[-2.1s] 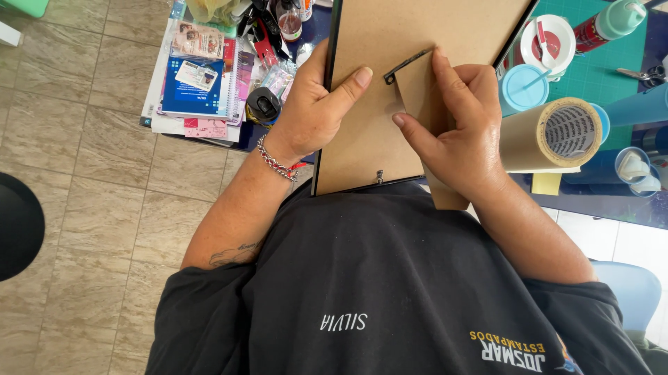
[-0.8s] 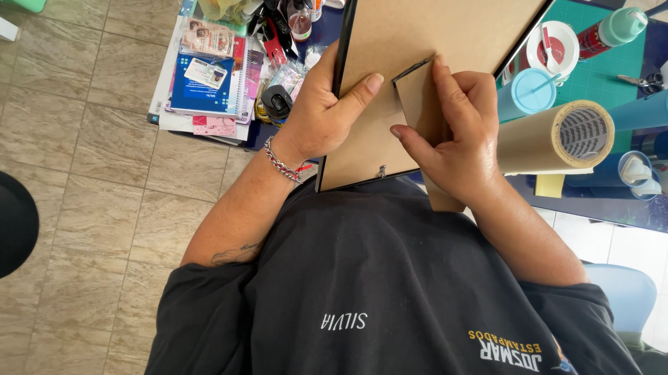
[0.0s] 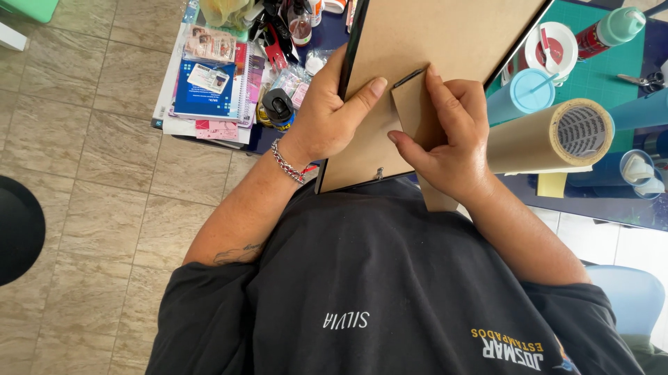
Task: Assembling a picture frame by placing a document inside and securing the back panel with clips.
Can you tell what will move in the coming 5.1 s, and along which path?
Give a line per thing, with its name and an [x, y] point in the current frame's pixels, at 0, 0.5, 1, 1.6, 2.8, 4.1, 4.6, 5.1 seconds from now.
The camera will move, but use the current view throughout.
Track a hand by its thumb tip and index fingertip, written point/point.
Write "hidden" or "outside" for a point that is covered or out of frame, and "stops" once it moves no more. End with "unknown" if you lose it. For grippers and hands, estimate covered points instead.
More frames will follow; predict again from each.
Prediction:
black picture frame with stand: [426, 68] [431, 73] [433, 65] [441, 56] [447, 53] [469, 56] [476, 53] [487, 40]
left hand: [380, 82]/[380, 47] [383, 77]/[384, 44] [385, 79]/[386, 47] [393, 81]/[393, 50] [403, 80]/[398, 53] [421, 96]/[419, 65] [428, 94]/[423, 68] [434, 92]/[434, 63]
right hand: [391, 130]/[434, 71] [394, 127]/[440, 68] [395, 127]/[441, 68] [403, 125]/[452, 69] [419, 115]/[461, 61] [431, 134]/[474, 79] [438, 127]/[483, 74] [434, 124]/[492, 67]

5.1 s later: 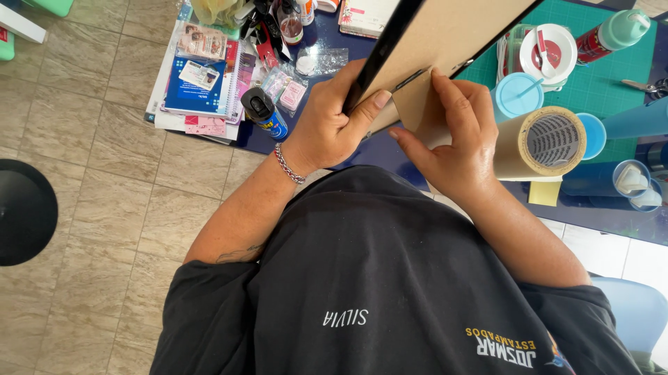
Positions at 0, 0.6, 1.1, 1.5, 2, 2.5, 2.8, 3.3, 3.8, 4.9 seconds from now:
black picture frame with stand: [436, 44] [454, 21] outside outside outside outside [322, 4] [330, 29] [329, 39] [333, 38]
left hand: [383, 96]/[384, 67] [367, 64]/[370, 46] [337, 6]/outside [339, 153]/[339, 141] [317, 169]/[318, 160] [315, 171]/[316, 161] [318, 170]/[319, 160] [327, 128]/[323, 116] [325, 110]/[318, 99] [357, 153]/[357, 147]
right hand: [392, 127]/[442, 72] [490, 66]/[548, 9] [440, 54]/[465, 33] [386, 54]/[393, 53] [358, 68]/[363, 66] [331, 61]/[338, 53] [339, 73]/[349, 49] [347, 100]/[362, 75] [344, 103]/[359, 84] [367, 154]/[381, 128]

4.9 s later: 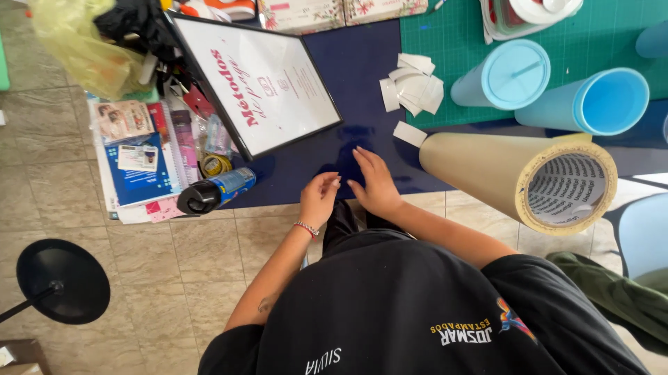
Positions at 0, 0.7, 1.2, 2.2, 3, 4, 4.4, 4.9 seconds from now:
white paper strip: [409, 133] [414, 135] [403, 130] [392, 78] hidden [386, 95] [398, 58] hidden
white paper strip: [389, 95] [389, 95] [389, 95] [393, 95] [389, 106] [384, 96] [396, 59] hidden
left hand: [338, 179]/[336, 172] [404, 143]/[408, 125] [395, 142]/[397, 124] [369, 95]/[392, 81] [377, 105]/[383, 94] [373, 102]/[373, 92] [397, 72]/[391, 63] [431, 100]/[425, 72]
right hand: [349, 180]/[354, 149] [401, 205]/[400, 197] stops

